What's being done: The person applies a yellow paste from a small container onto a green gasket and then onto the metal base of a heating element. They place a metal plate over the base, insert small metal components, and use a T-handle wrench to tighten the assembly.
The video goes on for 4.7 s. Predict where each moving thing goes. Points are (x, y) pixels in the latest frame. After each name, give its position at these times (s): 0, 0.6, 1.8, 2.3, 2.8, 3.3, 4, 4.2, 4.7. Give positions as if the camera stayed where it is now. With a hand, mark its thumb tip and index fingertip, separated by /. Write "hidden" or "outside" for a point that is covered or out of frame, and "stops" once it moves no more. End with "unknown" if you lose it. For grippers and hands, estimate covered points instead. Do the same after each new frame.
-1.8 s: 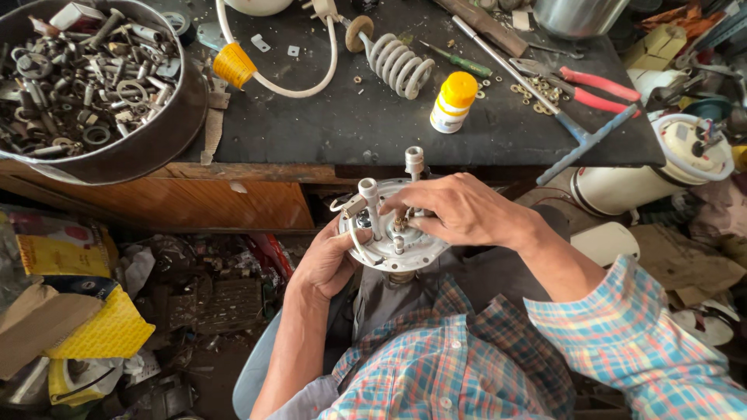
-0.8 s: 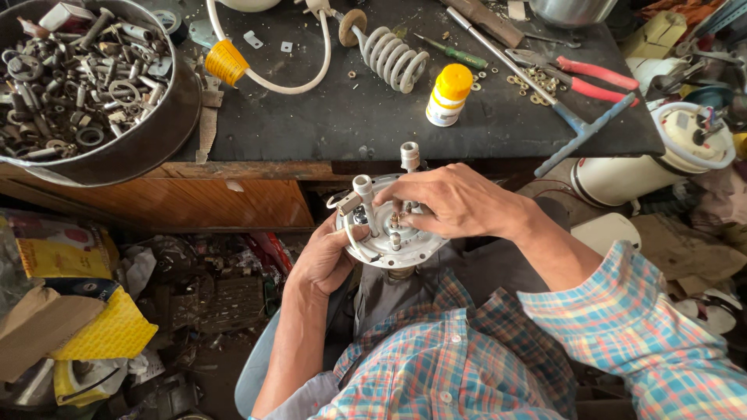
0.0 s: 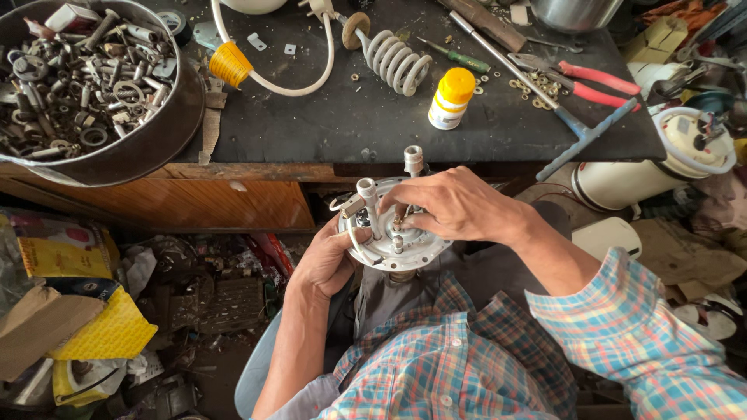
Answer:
heating element assembly with round metal plate: (392, 229) (392, 229) (389, 229) (390, 229) (390, 228) (374, 238) (350, 227) (317, 217) (338, 208)
blue T-handle wrench: (550, 103) (550, 103) (550, 103) (550, 103) (550, 103) (550, 103) (550, 103) (533, 100) (546, 99)
left hand: (368, 230)/(371, 203) (367, 231)/(373, 203) (366, 230)/(370, 200) (366, 231)/(370, 205) (365, 230)/(370, 205) (359, 235)/(367, 211) (320, 226)/(326, 195) (281, 218)/(285, 187) (308, 215)/(305, 188)
right hand: (410, 226)/(386, 204) (408, 227)/(386, 207) (408, 225)/(381, 208) (410, 219)/(388, 207) (410, 217)/(396, 204) (398, 228)/(381, 210) (577, 132)/(599, 112) (562, 144)/(599, 134) (578, 128)/(615, 110)

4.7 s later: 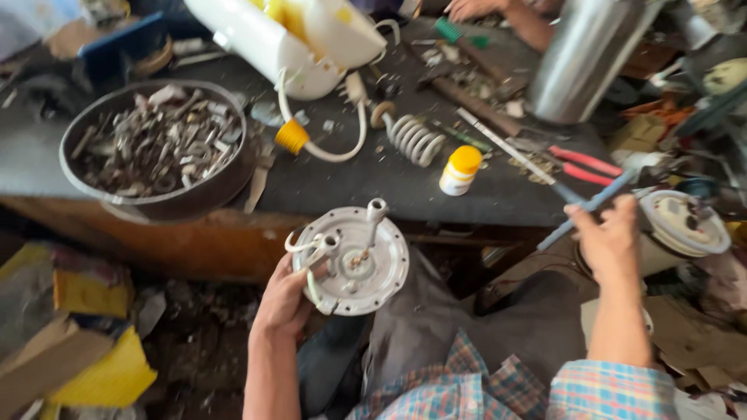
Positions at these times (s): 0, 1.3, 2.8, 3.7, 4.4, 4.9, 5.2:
heating element assembly with round metal plate: (353, 261) (350, 259) (351, 258) (346, 256) (357, 228) (366, 200) (369, 209)
blue T-handle wrench: (542, 175) (438, 157) (372, 174) (422, 197) (610, 226) (613, 228) (574, 238)
left hand: (324, 265)/(324, 240) (310, 247)/(325, 232) (312, 246)/(323, 233) (319, 245)/(325, 233) (347, 218)/(337, 184) (363, 210)/(348, 153) (364, 228)/(353, 182)
right hand: (572, 201)/(604, 188) (510, 90)/(486, 77) (415, 120)/(404, 64) (505, 142)/(470, 104) (680, 256)/(656, 209) (648, 265)/(646, 227) (614, 283)/(605, 243)

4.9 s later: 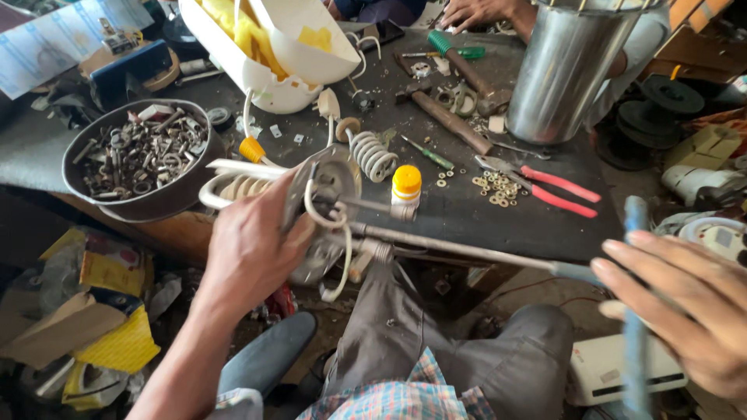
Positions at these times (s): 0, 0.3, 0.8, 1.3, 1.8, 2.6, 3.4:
heating element assembly with round metal plate: (313, 212) (328, 219) (325, 229) (327, 229) (327, 238) (329, 229) (330, 230)
blue T-handle wrench: (525, 261) (497, 272) (495, 317) (496, 314) (487, 327) (497, 320) (495, 316)
left hand: (307, 221)/(298, 167) (323, 237)/(315, 193) (320, 252)/(307, 206) (324, 252)/(307, 204) (326, 266)/(309, 222) (327, 253)/(312, 206) (324, 258)/(313, 205)
right hand: (609, 303)/(602, 262) (574, 319)/(564, 275) (593, 334)/(579, 301) (552, 347)/(567, 302) (532, 364)/(531, 333) (558, 364)/(554, 328) (598, 343)/(562, 332)

